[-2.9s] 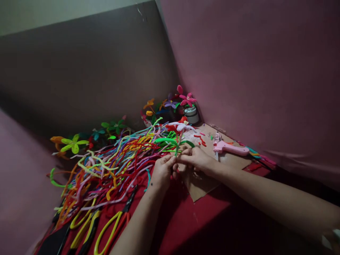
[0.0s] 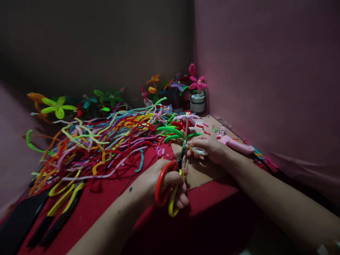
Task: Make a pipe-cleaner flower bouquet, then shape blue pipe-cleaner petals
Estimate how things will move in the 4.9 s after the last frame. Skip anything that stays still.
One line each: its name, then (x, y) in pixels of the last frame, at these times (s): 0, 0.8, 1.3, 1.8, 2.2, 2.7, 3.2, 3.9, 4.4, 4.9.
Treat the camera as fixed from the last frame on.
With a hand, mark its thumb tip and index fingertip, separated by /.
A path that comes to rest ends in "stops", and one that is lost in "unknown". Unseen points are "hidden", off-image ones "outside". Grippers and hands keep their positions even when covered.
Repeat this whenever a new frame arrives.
red and white pipe-cleaner flower bouquet: (186, 129) (186, 128) (186, 129) (187, 134) (188, 135) (188, 133) (192, 133) (190, 136) (192, 135) (192, 134)
scissors with red and yellow handles: (174, 177) (175, 174) (173, 172) (135, 185) (122, 189) stops
small roll of tape: (198, 151) (198, 151) (199, 151) (203, 147) (202, 148) (207, 149) (212, 150) (206, 158) (201, 165) (200, 163)
left hand: (182, 182)/(187, 187) (187, 176)/(186, 182) (187, 171)/(184, 184) (133, 185)/(132, 186) (177, 153)/(175, 163) (185, 151)/(184, 154) (174, 160)/(173, 162) (184, 160)/(183, 158) (182, 160)/(185, 160) (179, 157)/(178, 162)
right hand: (187, 143)/(187, 150) (186, 139)/(187, 150) (190, 146)/(189, 150) (196, 140)/(193, 144) (195, 139)/(191, 142) (193, 139)/(188, 142) (196, 141)/(191, 144) (186, 158)/(185, 165) (187, 153)/(186, 165) (186, 167)/(182, 160)

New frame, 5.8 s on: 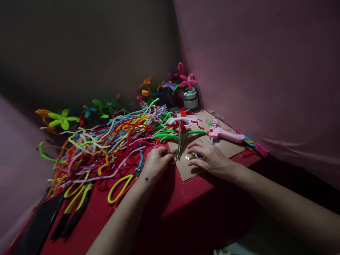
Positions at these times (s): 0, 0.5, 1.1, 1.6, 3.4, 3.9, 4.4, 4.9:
red and white pipe-cleaner flower bouquet: (180, 132) (177, 130) (161, 127) (148, 114) (149, 120) stops
left hand: (174, 156)/(172, 159) (180, 156)/(177, 160) (164, 150)/(162, 156) (147, 142)/(150, 146) (135, 138)/(139, 139) (120, 135)/(128, 141) (125, 139)/(127, 146) (141, 139)/(149, 143)
right hand: (188, 163)/(187, 157) (180, 146)/(180, 147) (160, 143)/(165, 141) (149, 134)/(151, 134) (154, 135)/(161, 141) (150, 138)/(163, 142) unknown

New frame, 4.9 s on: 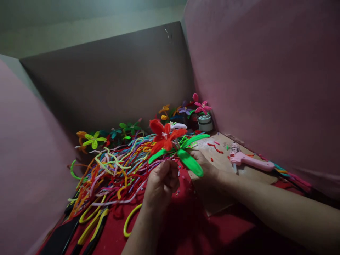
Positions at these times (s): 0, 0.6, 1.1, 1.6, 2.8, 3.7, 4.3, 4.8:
red and white pipe-cleaner flower bouquet: (174, 144) (165, 156) (169, 153) (174, 144) (176, 153) (175, 149) (170, 148) (179, 145)
left hand: (169, 161)/(174, 166) (174, 164)/(176, 169) (171, 161)/(177, 167) (176, 164)/(177, 174) (183, 168)/(186, 172) (173, 162)/(173, 168) (183, 170)/(183, 175) (183, 172)/(181, 177)
right hand: (179, 155)/(182, 161) (176, 164)/(177, 170) (176, 163)/(178, 165) (179, 157)/(179, 157) (178, 163)/(179, 168) unknown

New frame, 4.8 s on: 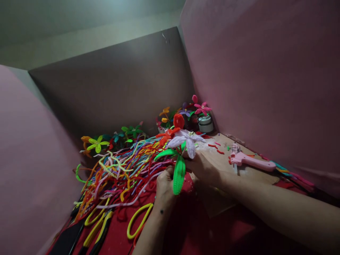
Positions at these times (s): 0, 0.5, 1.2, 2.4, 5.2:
left hand: (184, 174)/(182, 179) (186, 173)/(183, 178) (183, 170)/(181, 169) (182, 143)/(180, 148) (174, 154)/(172, 157)
right hand: (177, 162)/(179, 167) (179, 155)/(176, 165) unknown

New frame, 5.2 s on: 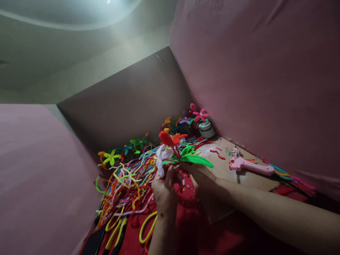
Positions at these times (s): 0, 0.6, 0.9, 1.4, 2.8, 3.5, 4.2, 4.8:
red and white pipe-cleaner flower bouquet: (175, 154) (174, 157) (175, 158) (172, 166) (174, 158) (175, 160) (175, 154) (169, 158)
left hand: (172, 166)/(172, 169) (168, 158)/(168, 153) (171, 154)/(172, 158) (169, 161)/(167, 165) (145, 184)/(144, 182) (166, 164)/(164, 165) (177, 171)/(175, 168) (177, 173)/(177, 179)

